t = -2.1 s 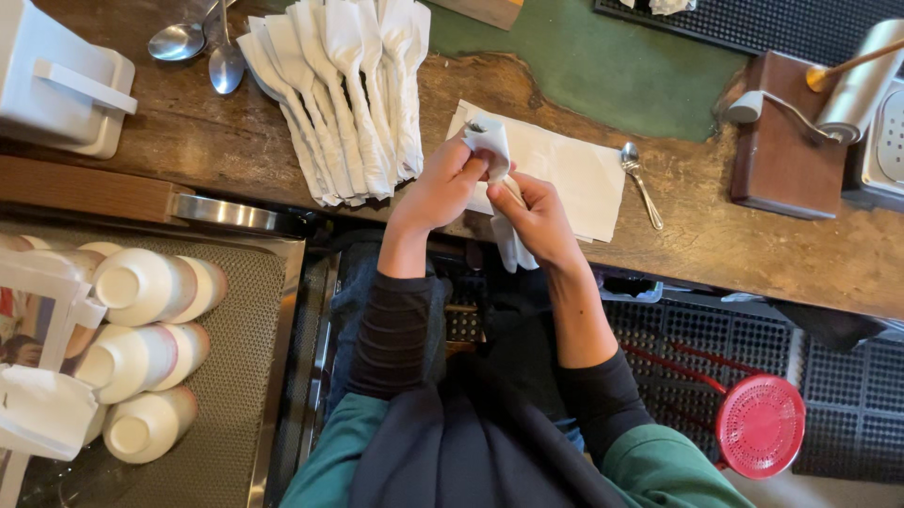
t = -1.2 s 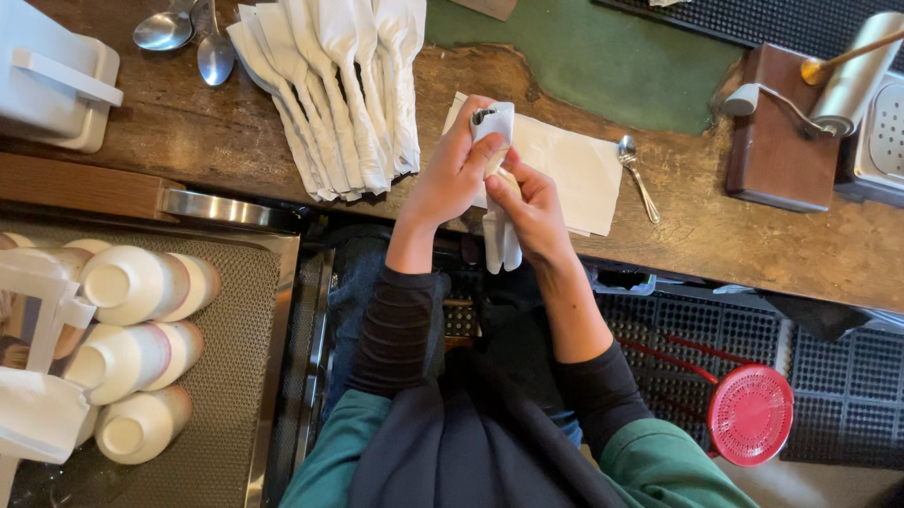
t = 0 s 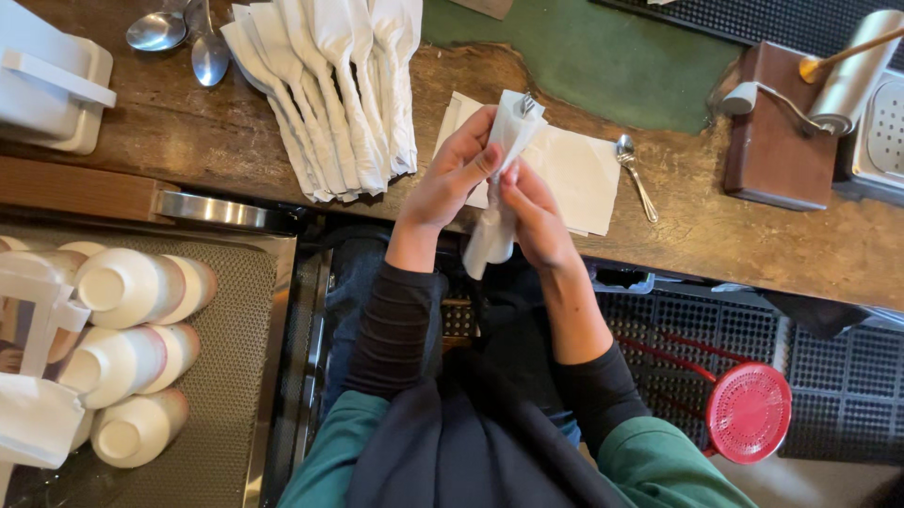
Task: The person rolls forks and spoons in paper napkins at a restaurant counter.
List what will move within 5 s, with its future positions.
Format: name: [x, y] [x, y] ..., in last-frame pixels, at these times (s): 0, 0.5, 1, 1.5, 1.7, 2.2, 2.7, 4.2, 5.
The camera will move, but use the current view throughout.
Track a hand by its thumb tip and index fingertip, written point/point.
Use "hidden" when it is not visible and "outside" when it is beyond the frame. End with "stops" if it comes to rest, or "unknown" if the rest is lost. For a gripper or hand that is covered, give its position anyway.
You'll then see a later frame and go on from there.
napkin-wrapped cutlery bundle: [500, 181] [497, 178] [506, 169] [527, 182] [474, 212] [463, 183] [462, 184] [471, 189] [479, 189]
left hand: [496, 150]/[526, 127] [490, 144]/[523, 107] [521, 148]/[536, 108] [510, 144]/[526, 104] [495, 155]/[528, 89] [489, 127]/[494, 78] [480, 112]/[468, 69] [476, 121]/[482, 95] [471, 119]/[509, 117]
right hand: [506, 179]/[492, 167] [486, 194]/[484, 194] [488, 183]/[488, 169] [517, 189]/[507, 173] [480, 215]/[470, 204] [464, 194]/[459, 185] [461, 191]/[449, 195] [469, 197]/[454, 201] [475, 207]/[464, 208]

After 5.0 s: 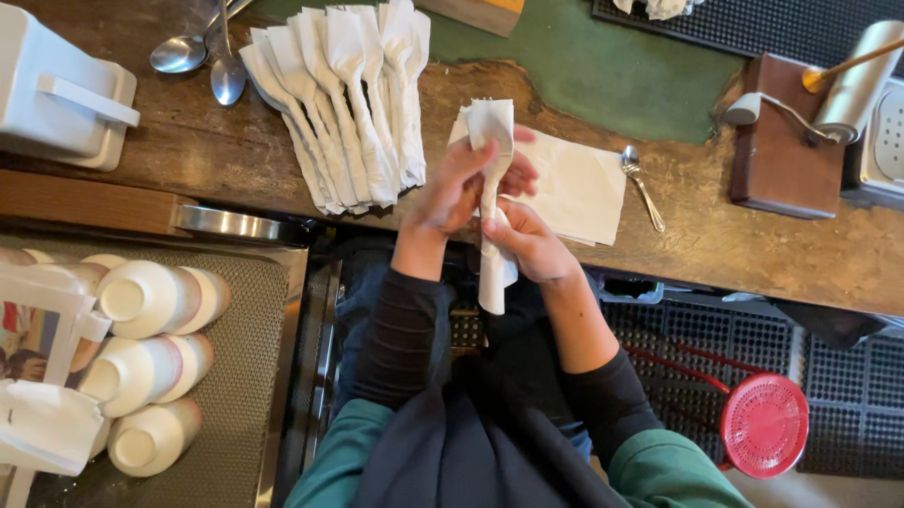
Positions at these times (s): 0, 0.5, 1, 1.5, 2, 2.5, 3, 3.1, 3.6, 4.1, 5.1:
napkin-wrapped cutlery bundle: [492, 203] [481, 184] [462, 157] [459, 163] [485, 176] [484, 175] [451, 163] [448, 162] [459, 173] [427, 167] [385, 173]
left hand: [484, 137]/[520, 134] [488, 133]/[502, 139] [457, 119]/[472, 116] [446, 114]/[461, 111] [494, 127]/[507, 132] [491, 125]/[501, 127] [439, 129]/[425, 116] [435, 131]/[414, 117] [435, 135]/[428, 98] [393, 122]/[449, 120] [343, 142]/[382, 118]
right hand: [487, 221]/[476, 222] [474, 210]/[468, 194] [472, 192]/[491, 198] [493, 179]/[480, 188] [504, 189]/[475, 191] [473, 208]/[478, 198] [467, 198]/[480, 198] [469, 199]/[477, 195] [469, 211]/[473, 214] [455, 221]/[454, 207] [433, 230]/[427, 208]

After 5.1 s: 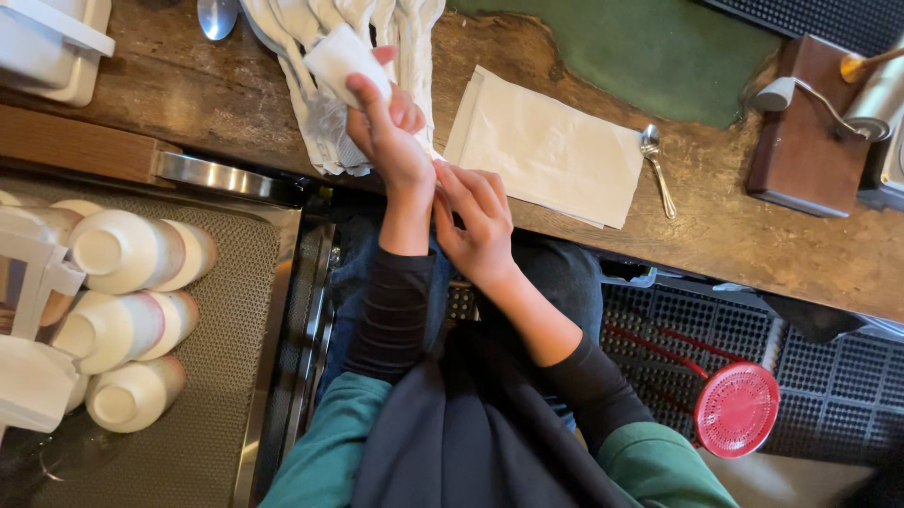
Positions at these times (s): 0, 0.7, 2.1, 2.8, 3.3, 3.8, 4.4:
napkin-wrapped cutlery bundle: [395, 120] [408, 100] [384, 65] [390, 34] stops
left hand: [349, 79]/[393, 54] [331, 81]/[369, 38] [300, 49]/[283, 30] [304, 50]/[297, 44] [311, 53]/[303, 56] [313, 52]/[296, 59] [309, 44]/[290, 46]
right hand: [444, 190]/[441, 165] [465, 166]/[470, 161] [396, 119]/[392, 113] [334, 130]/[336, 103] [340, 153]/[338, 116] [334, 149]/[331, 116] [339, 129]/[337, 126]

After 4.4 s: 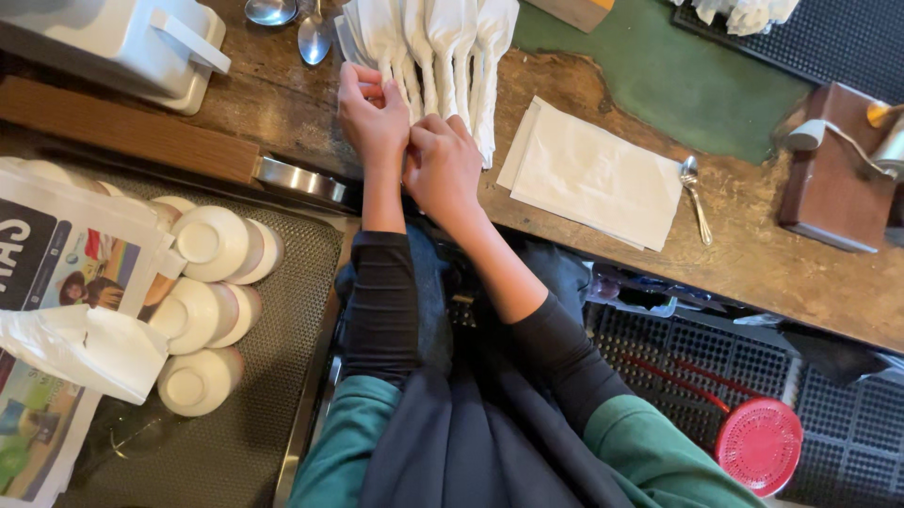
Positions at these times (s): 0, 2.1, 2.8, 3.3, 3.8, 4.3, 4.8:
metal fork: hidden hidden hidden [628, 66] [628, 144] [640, 128] [650, 136]
metal tablespoon: hidden hidden hidden [651, 80] [625, 157] [684, 142] [667, 138]
left hand: [392, 83]/[377, 83] [581, 70]/[582, 68] [578, 57]/[578, 52] [579, 102]/[590, 114] [602, 145]/[611, 142] [639, 155]/[646, 150] [643, 169]/[647, 150]

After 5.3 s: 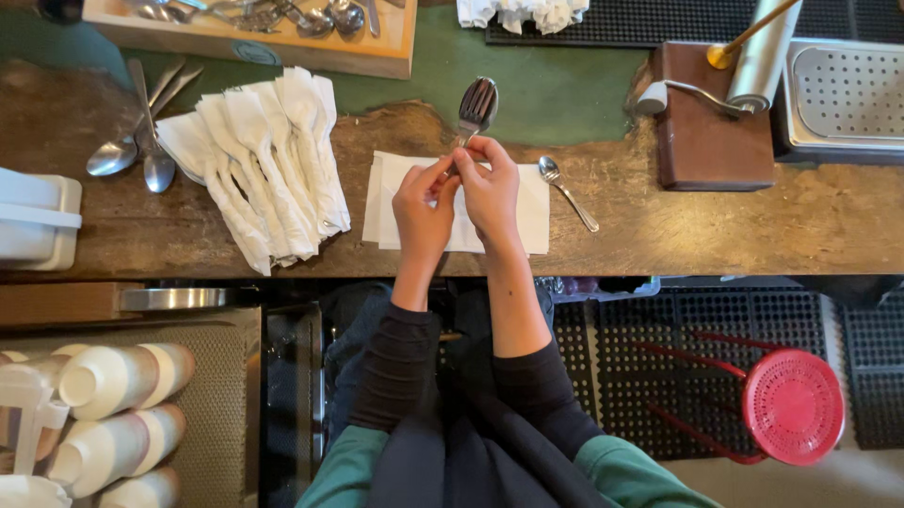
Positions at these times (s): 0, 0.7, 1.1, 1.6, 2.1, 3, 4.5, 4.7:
metal fork: [463, 141] [472, 134] [458, 140] [446, 214] [442, 206] [442, 206] [438, 212] [436, 212]
metal tablespoon: [465, 140] [469, 133] [457, 140] [446, 214] [442, 206] [442, 206] stops
left hand: [458, 178]/[452, 155] [443, 179]/[453, 197] [444, 188]/[444, 191] [386, 246]/[391, 229] [399, 242]/[402, 227] [412, 232]/[414, 218] [395, 199]/[383, 203] [392, 196]/[382, 201]
right hand: [459, 151]/[462, 144] [472, 137]/[463, 135] [444, 158]/[445, 159] [455, 218]/[451, 214] [450, 217]/[447, 209] [451, 217]/[443, 202] [427, 204]/[429, 200] [425, 195]/[429, 192]

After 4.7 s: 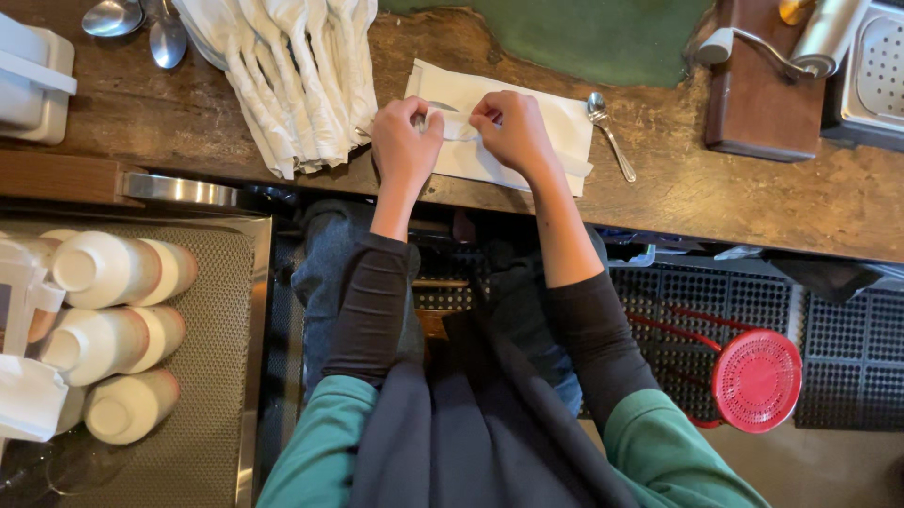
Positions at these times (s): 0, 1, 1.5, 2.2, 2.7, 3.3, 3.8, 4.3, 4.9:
metal fork: [483, 138] [489, 126] hidden hidden hidden hidden hidden hidden [291, 104]
white paper napkin: [492, 143] [501, 132] [501, 124] [507, 136] [496, 134] [479, 132] [486, 132] [403, 120] [366, 133]
left hand: [439, 113]/[427, 116] [447, 105]/[413, 79] [449, 89]/[444, 56] [446, 114]/[435, 65] [437, 87]/[423, 67] [448, 110]/[410, 67] [465, 87]/[462, 92] [332, 66]/[350, 82] [278, 81]/[299, 79]
right hand: [475, 118]/[478, 116] [469, 112]/[490, 108] [474, 114]/[471, 99] [475, 148]/[470, 143] [476, 165]/[467, 137] [481, 136]/[490, 126] [484, 129]/[492, 124] [499, 172]/[509, 157] [520, 121]/[514, 133]

